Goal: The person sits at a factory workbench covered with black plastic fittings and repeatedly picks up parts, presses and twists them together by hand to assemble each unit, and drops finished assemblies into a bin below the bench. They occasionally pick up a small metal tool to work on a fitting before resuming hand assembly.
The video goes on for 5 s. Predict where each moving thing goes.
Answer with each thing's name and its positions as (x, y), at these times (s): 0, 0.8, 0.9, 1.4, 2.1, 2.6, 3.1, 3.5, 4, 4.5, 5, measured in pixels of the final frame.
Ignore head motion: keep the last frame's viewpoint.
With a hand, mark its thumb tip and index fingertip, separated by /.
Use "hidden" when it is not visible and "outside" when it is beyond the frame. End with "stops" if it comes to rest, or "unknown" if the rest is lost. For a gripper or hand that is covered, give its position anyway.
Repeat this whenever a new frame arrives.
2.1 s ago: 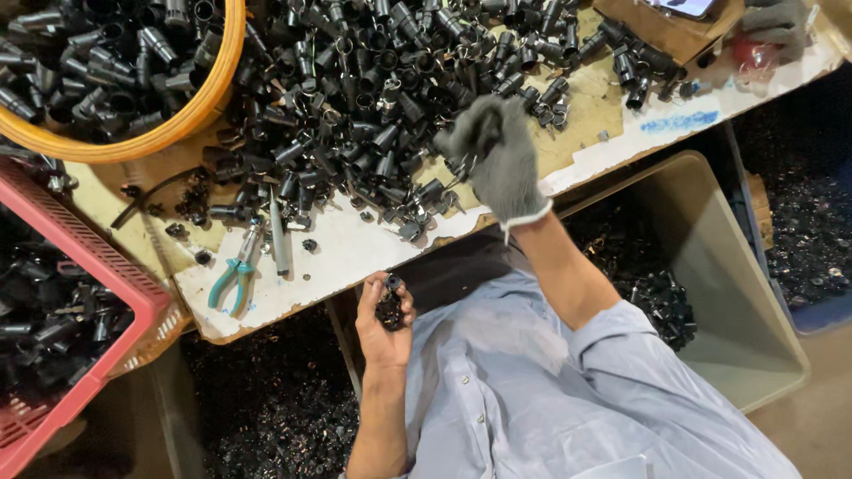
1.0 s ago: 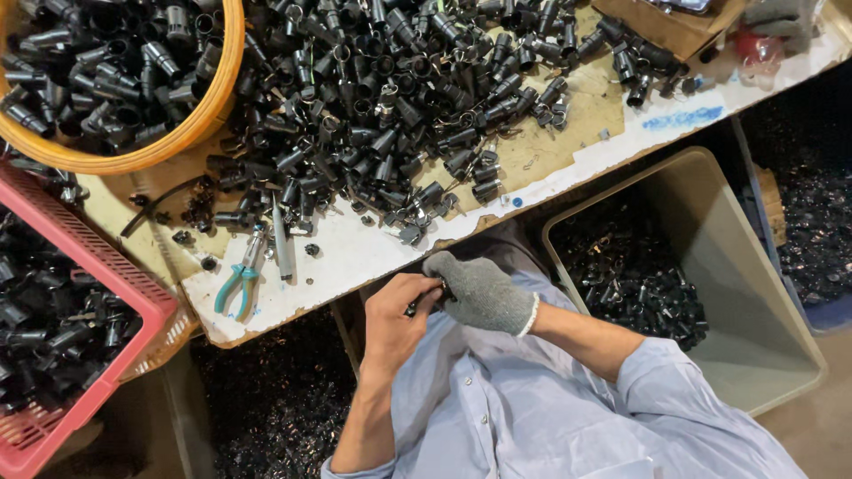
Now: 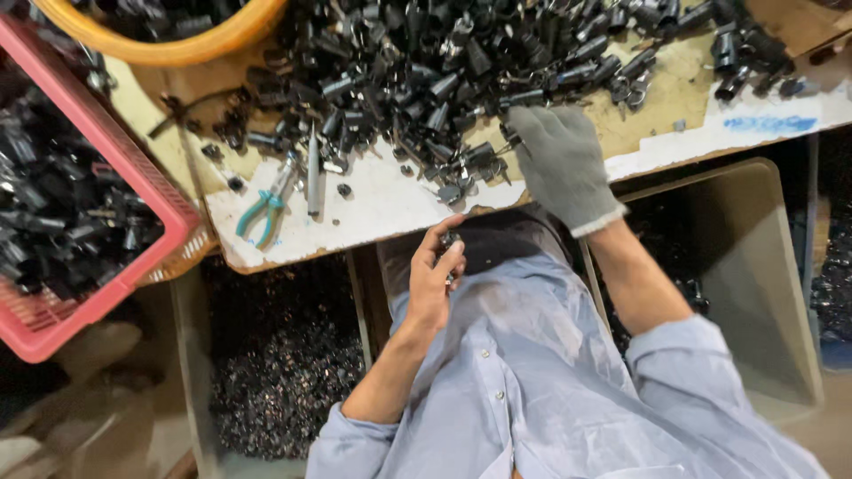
handful of small black inserts: (450, 255) (434, 243) (437, 243) (450, 242) (441, 247) (457, 252) (430, 257) (483, 309) (443, 285) (424, 266) (423, 255)
black plastic fitting: (513, 133) (498, 206) (494, 218) (484, 234) (463, 251) (493, 223) hidden hidden hidden hidden hidden
black plastic fitting: hidden hidden hidden hidden hidden hidden hidden hidden hidden (556, 126) (457, 246)
left hand: (456, 249)/(461, 228) (465, 232)/(459, 222) (478, 225)/(475, 217) (474, 234)/(474, 220) (467, 242)/(469, 227) (492, 253)/(490, 241) (426, 235)/(435, 222) (479, 273)/(488, 265) (443, 259)/(450, 257) (421, 244)/(424, 237) (454, 247)/(448, 233)
right hand: (527, 151)/(519, 125) (476, 206)/(489, 186) (478, 225)/(483, 197) (476, 243)/(465, 197) (468, 244)/(455, 202) (480, 222)/(484, 219) (572, 216)/(556, 216) (601, 230)/(607, 210) (517, 107)/(518, 100) (525, 138)/(551, 119) (447, 249)/(455, 226)

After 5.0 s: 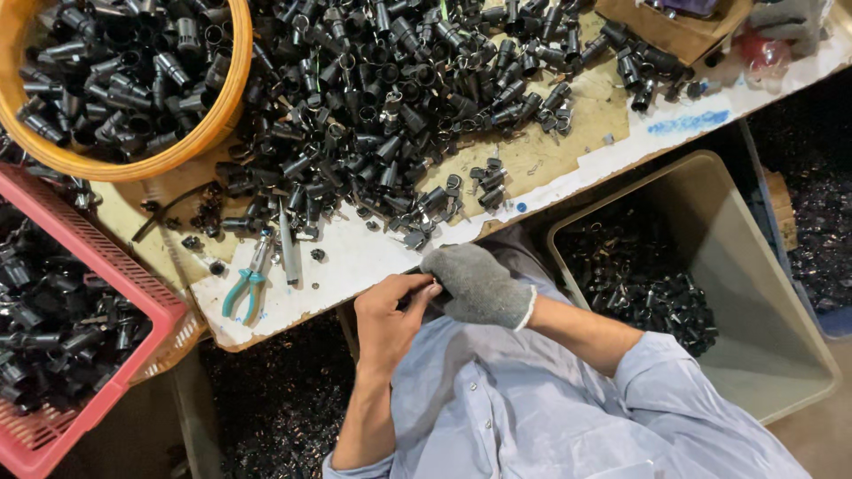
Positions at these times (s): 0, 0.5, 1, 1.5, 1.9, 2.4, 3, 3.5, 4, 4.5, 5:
handful of small black inserts: (405, 302) (415, 296) (451, 333) (426, 311) (410, 310) (391, 305) (412, 297) (433, 303) (452, 308) (417, 325) hidden
black plastic fitting: hidden hidden hidden (411, 146) (442, 152) (446, 271) (438, 290) hidden hidden hidden hidden
black plastic fitting: hidden hidden hidden hidden hidden hidden hidden hidden hidden (411, 161) (463, 242)
left hand: (432, 289)/(425, 277) (432, 289)/(432, 276) (443, 302)/(453, 297) (425, 296)/(429, 280) (403, 294)/(409, 281) (416, 291)/(410, 279) (438, 288)/(435, 275) (426, 290)/(427, 282) (462, 291)/(464, 287) (431, 299)/(426, 303) (451, 263)/(444, 257)
right hand: (429, 292)/(431, 268) (440, 290)/(420, 254) (551, 233)/(548, 223) (399, 148)/(413, 133) (417, 153)/(429, 138) (433, 277)/(441, 253) (439, 288)/(418, 252) (518, 271)/(513, 262) (513, 227)/(504, 204) (416, 169)/(401, 153) (451, 253)/(447, 224)

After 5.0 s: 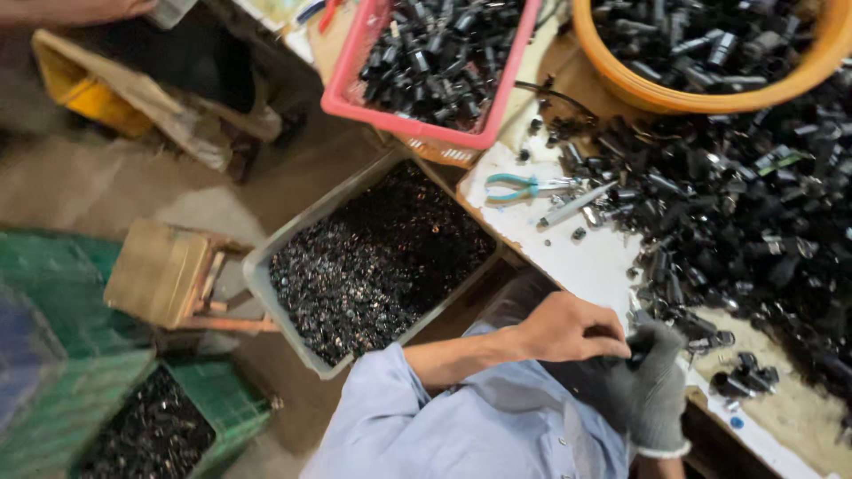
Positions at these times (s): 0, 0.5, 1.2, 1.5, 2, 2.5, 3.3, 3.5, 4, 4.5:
black plastic fitting: (636, 354) (608, 379) hidden hidden hidden hidden hidden hidden hidden hidden
bunch of black fittings with keys: (677, 324) (677, 324) (677, 324) (692, 333) (729, 355) (774, 382) (644, 360) (637, 370) hidden hidden
left hand: (617, 351)/(616, 341) (608, 385)/(624, 378) (636, 338)/(663, 318) (650, 305)/(659, 291) (625, 319)/(638, 289) (625, 340)/(643, 331) (639, 352)/(662, 346) (586, 310)/(595, 300) (546, 270)/(553, 264) (568, 271)/(575, 257)
right hand: (617, 345)/(649, 332) (595, 382)/(630, 348) (685, 421)/(705, 416) (660, 357)/(691, 340) (678, 328)/(687, 319) (788, 389)/(808, 367) (680, 347)/(663, 331) (667, 358)/(652, 348) outside (656, 349)/(672, 348)

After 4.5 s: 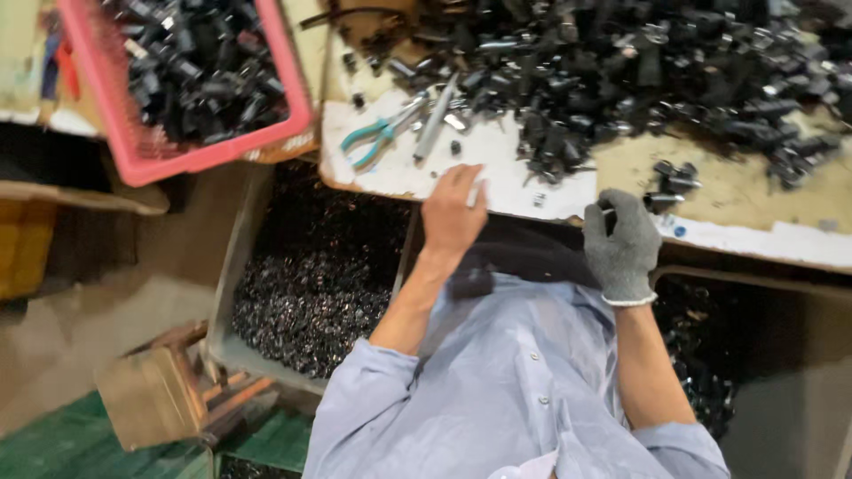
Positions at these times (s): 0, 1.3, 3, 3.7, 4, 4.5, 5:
left hand: (481, 183)/(479, 166) (512, 128)/(503, 88) (488, 167)/(481, 149) (502, 181)/(503, 166) stops
right hand: (593, 205)/(605, 195) (577, 178)/(589, 155) outside (716, 168)/(758, 143) (696, 193)/(741, 171) (819, 189)/(800, 186) (782, 161)/(775, 153)

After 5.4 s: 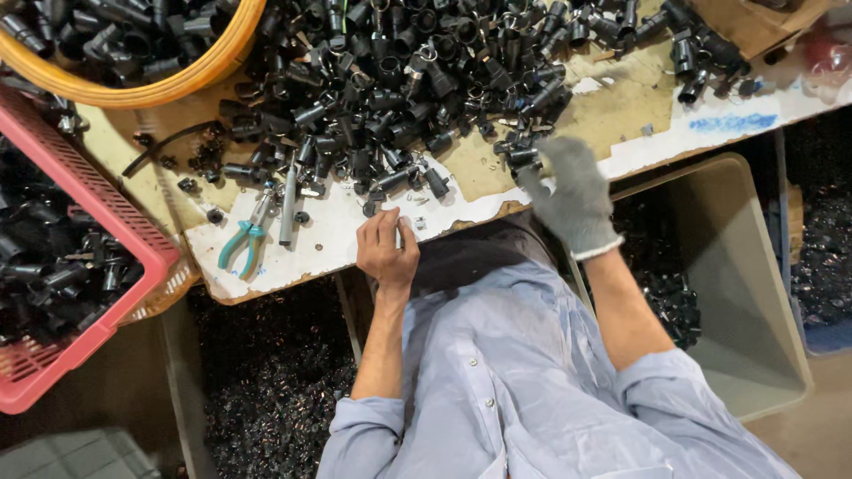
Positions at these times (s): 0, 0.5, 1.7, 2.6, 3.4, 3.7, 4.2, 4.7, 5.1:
gray pointed metal tool: (288, 204) (288, 204) (288, 204) (296, 185) (468, 271) (476, 273) (487, 269) (481, 261) (487, 252)
blue-ended lock cylinder: hidden hidden (528, 164) (509, 204) (529, 232) (529, 236) (532, 226) (527, 242) (512, 229)
left hand: (400, 217)/(396, 207) (406, 218)/(401, 206) (314, 243)/(304, 236) (304, 193)/(285, 188) (461, 295)/(464, 259) (470, 301)/(474, 263) (476, 295)/(487, 254) (477, 282)/(488, 248) (483, 276)/(485, 245)
right hand: (524, 172)/(539, 141) (485, 162)/(489, 132) (518, 166)/(525, 154) (507, 220)/(504, 200) (553, 215)/(520, 222) (547, 227)/(524, 224) (545, 227)/(527, 212) (530, 227)/(514, 221) (517, 201)/(501, 202)

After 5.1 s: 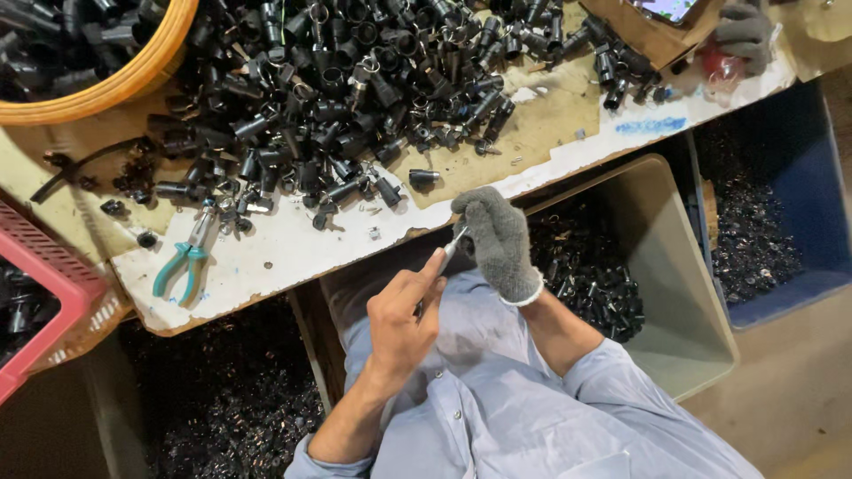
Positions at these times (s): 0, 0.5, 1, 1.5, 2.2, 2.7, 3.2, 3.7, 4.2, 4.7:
gray pointed metal tool: (445, 257) (454, 259) (454, 268) (475, 269) (474, 257) (465, 228) (455, 207) (447, 187) (393, 150) (327, 196)
blue-ended lock cylinder: (467, 234) (494, 243) (486, 250) (504, 239) (498, 225) (483, 198) (470, 175) (455, 154) (442, 136) (489, 155)
left hand: (442, 283)/(442, 251) (448, 282)/(456, 247) (451, 285)/(462, 251) (475, 298)/(475, 263) (475, 284)/(471, 253) (463, 257)/(458, 226) (461, 231)/(449, 203) (453, 201)/(441, 174) (394, 156)/(383, 125) (334, 218)/(316, 188)
right hand: (470, 206)/(454, 208) (500, 212)/(458, 221) (485, 233)/(462, 233) (519, 201)/(508, 207) (527, 182)/(513, 197) (514, 162)/(495, 178) (504, 132)/(491, 150) (471, 100)/(459, 112) (465, 88)/(442, 103) (476, 174)/(487, 133)

